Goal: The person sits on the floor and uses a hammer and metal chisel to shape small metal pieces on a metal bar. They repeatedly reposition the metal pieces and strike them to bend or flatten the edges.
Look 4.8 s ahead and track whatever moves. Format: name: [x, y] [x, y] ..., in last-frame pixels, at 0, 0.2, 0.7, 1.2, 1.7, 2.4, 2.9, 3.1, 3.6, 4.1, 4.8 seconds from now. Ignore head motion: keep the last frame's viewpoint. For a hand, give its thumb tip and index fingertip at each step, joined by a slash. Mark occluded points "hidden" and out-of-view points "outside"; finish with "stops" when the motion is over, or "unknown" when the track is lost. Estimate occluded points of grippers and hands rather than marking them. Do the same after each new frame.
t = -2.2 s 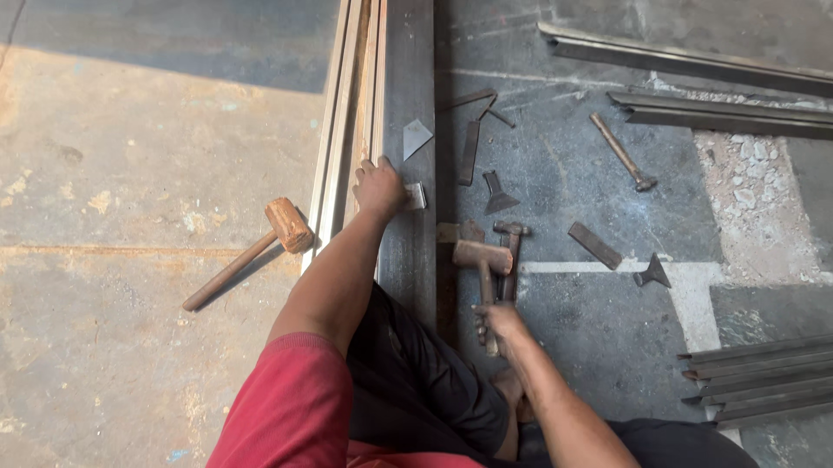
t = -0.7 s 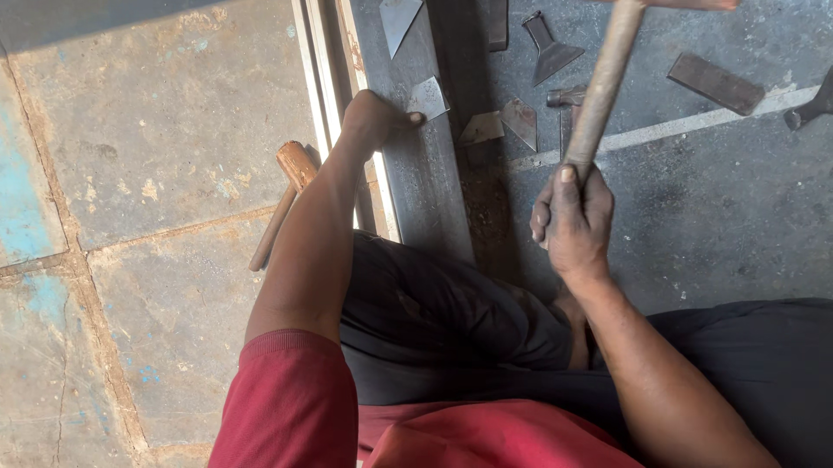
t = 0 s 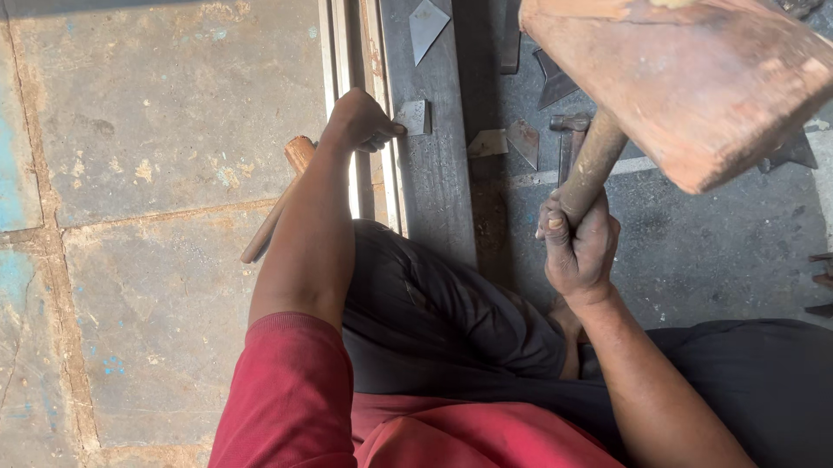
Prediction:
large wooden mallet with grey handle: [657, 91] [504, 104] [567, 51] [522, 41] [432, 74] [428, 100] [543, 71] [431, 113] [427, 88] [473, 47] [436, 80]
small grey sheet metal piece: [413, 118] [413, 118] [421, 117] [418, 115] [422, 117] [428, 113] [425, 112] [425, 113] [425, 113] [430, 118] [426, 124]
left hand: [402, 126]/[385, 135] [402, 132]/[384, 141] [408, 130]/[388, 134] [404, 127]/[388, 134] [409, 124]/[392, 136] [414, 123]/[401, 134] [414, 123]/[402, 136] [415, 123]/[400, 134] [414, 128]/[398, 141] [414, 135]/[403, 146] [415, 137]/[398, 145]
right hand: [546, 218]/[551, 199] [493, 213]/[511, 210] [498, 190]/[520, 172] [509, 188]/[542, 128] [490, 208]/[514, 143] [486, 207]/[503, 155] [505, 216]/[535, 154] [496, 207]/[511, 159] [482, 194]/[505, 142] [491, 185]/[524, 130] [484, 197]/[503, 143]

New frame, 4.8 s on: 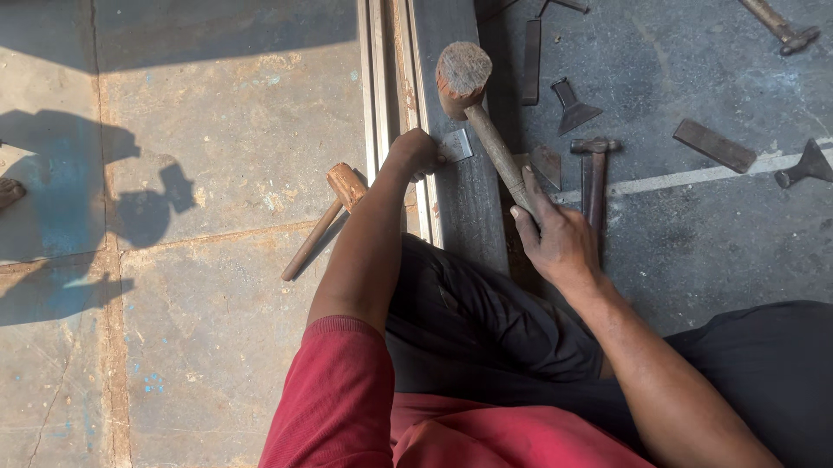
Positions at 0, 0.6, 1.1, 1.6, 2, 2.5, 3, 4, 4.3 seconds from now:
large wooden mallet with grey handle: [471, 101] [464, 79] [470, 143] [481, 156] [513, 108] [472, 112] [546, 214] [588, 249] [588, 249]
small grey sheet metal piece: [454, 147] [450, 138] [437, 138] [440, 131] [459, 134] [451, 135] [435, 115] [562, 193] [538, 155]
left hand: [444, 159]/[428, 166] [439, 156]/[425, 164] [438, 147]/[424, 156] [431, 121]/[438, 115] [449, 130]/[418, 108] [444, 137]/[417, 127] [435, 104]/[420, 100] [560, 212]/[534, 191] [531, 185]/[507, 171]
right hand: [513, 206]/[530, 158] [519, 217]/[539, 167] [523, 242]/[536, 198] [528, 252]/[543, 225] [542, 221]/[547, 226] [517, 201]/[529, 183] [533, 267]/[547, 278] [575, 169]/[591, 172] [557, 131]/[578, 134]

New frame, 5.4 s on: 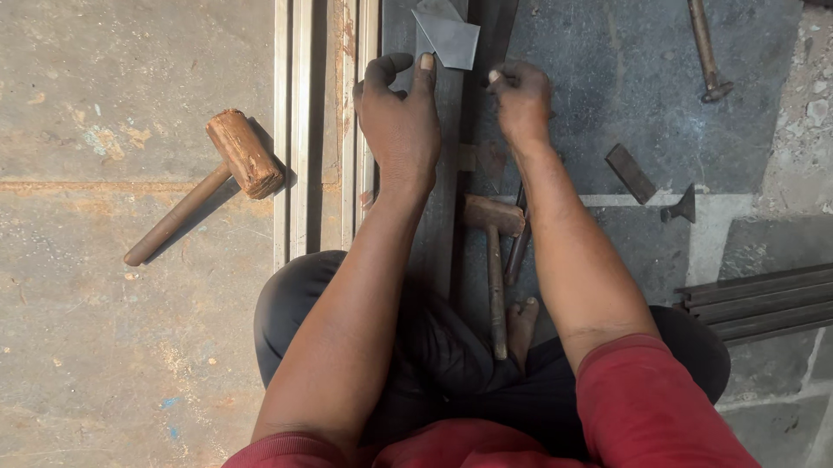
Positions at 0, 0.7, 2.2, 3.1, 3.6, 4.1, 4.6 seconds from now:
large wooden mallet with grey handle: [492, 227] [492, 227] [573, 150] [528, 120] [469, 133] [519, 123] [546, 265]
small rust-stained sheet metal piece: [491, 159] [510, 159] [432, 130] [437, 105] [420, 114] [440, 114] [455, 113]
left hand: [427, 59]/[404, 61] [504, 89]/[478, 83] [408, 102]/[375, 77] [396, 99]/[373, 92] [391, 102]/[366, 108] [410, 101]/[376, 81] [422, 116]/[430, 75]
right hand: [490, 79]/[490, 78] [505, 155]/[517, 151] [516, 265]/[554, 228] [501, 273]/[540, 232] [480, 269]/[515, 226] [489, 278]/[522, 236] [459, 246]/[465, 258]

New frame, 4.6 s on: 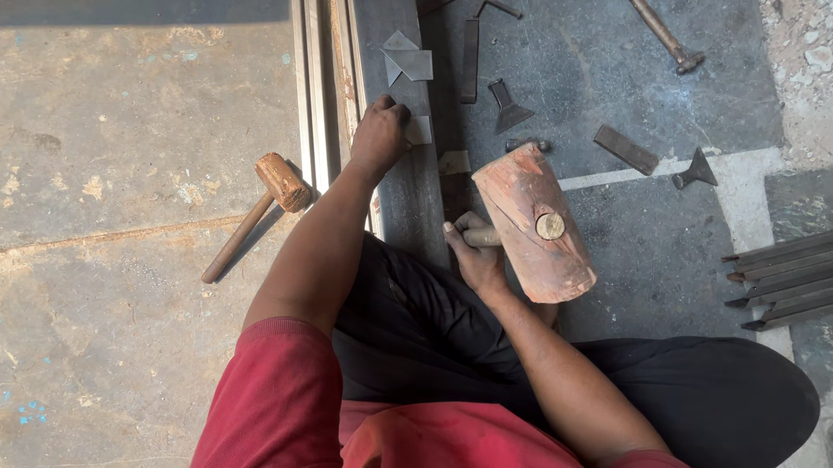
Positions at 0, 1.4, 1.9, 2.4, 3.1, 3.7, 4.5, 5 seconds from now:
large wooden mallet with grey handle: [527, 227] [573, 72] [500, 106] [451, 152] [463, 155] [554, 150] [454, 167] [474, 196]
small rust-stained sheet metal piece: [418, 130] [405, 140] [408, 145] stops
left hand: [409, 147]/[406, 118] [388, 152]/[389, 136] [391, 158]/[391, 140] [389, 159]/[389, 143] [394, 153]/[396, 143] [393, 154]/[393, 140] [387, 149]/[388, 135] [378, 150]/[376, 132]
right hand: [447, 227]/[457, 238] [511, 171]/[527, 184] [487, 195]/[500, 191] [468, 223]/[481, 210] [471, 226]/[484, 217] [487, 221]/[494, 218] [446, 249]/[449, 248] [466, 263]/[468, 263]

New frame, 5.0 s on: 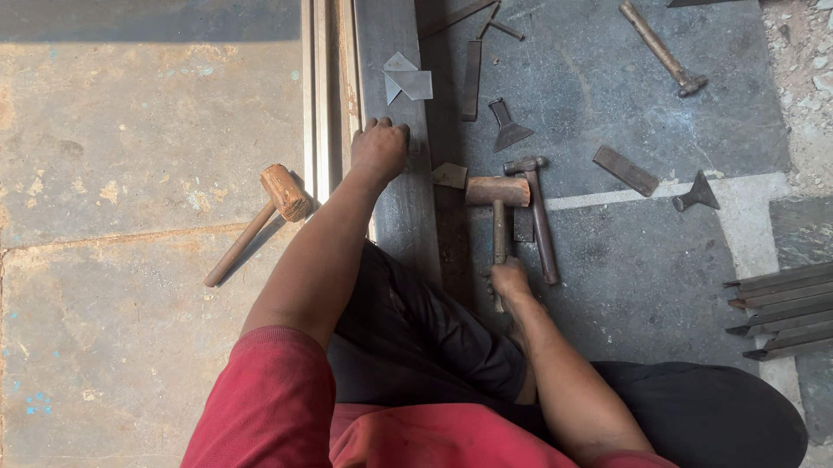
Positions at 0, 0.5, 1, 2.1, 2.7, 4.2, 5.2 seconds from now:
large wooden mallet with grey handle: [498, 203] [662, 81] [502, 153] [496, 150] [443, 154] [416, 133] [503, 141]
small rust-stained sheet metal piece: [429, 157] [428, 162] [417, 166] [424, 165] [407, 157] hidden [421, 152]
left hand: [404, 158]/[403, 139] [407, 156]/[380, 116] [415, 169]/[360, 125] [409, 167]/[371, 137] [397, 149]/[384, 152] [404, 138]/[385, 137] [404, 146]/[385, 145]
right hand: [488, 270]/[490, 271] [578, 204]/[581, 194] [491, 258]/[500, 249] [502, 255]/[521, 233] [488, 240]/[502, 203] [493, 221]/[504, 177] [501, 236]/[532, 191]

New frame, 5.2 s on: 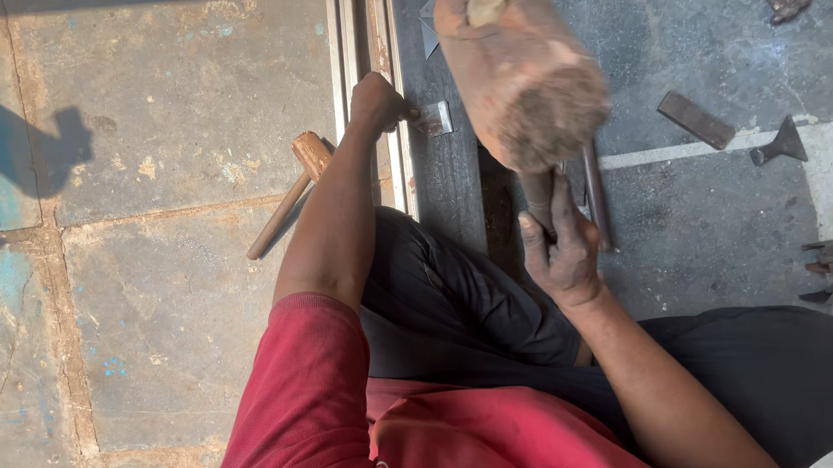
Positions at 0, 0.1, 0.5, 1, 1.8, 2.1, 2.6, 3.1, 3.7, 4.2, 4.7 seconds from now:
large wooden mallet with grey handle: [523, 104] [462, 108] [807, 147] [523, 26] [458, 106] [526, 55] [492, 119] [540, 69] [506, 87] [535, 194] [532, 198]
small rust-stained sheet metal piece: [433, 120] [436, 123] [437, 125] [440, 125] [434, 121] [436, 116] [430, 99] [443, 133] [438, 123] [434, 44] [434, 52]
small dull brownish sheet metal piece: [490, 137] [490, 137] [490, 137] [490, 137] [490, 137] [490, 137] [490, 137] [490, 137] [490, 137] [490, 137] [468, 123]
left hand: [416, 114]/[395, 114] [416, 115]/[395, 113] [418, 115]/[398, 111] [421, 118]/[397, 113] [418, 114]/[398, 114] [418, 112]/[398, 114] [410, 93]/[401, 89] [429, 131]/[409, 115] [422, 134]/[389, 124] [421, 55]/[411, 58] [416, 48]/[400, 40]
right hand: [521, 211]/[556, 160] [505, 209]/[529, 161] [629, 198]/[716, 117] [533, 194]/[565, 130] [510, 208]/[534, 159] [547, 228]/[576, 171] [525, 235]/[543, 210] [547, 211]/[566, 184] [524, 220]/[538, 203] [542, 258]/[571, 244] [497, 154]/[497, 140]

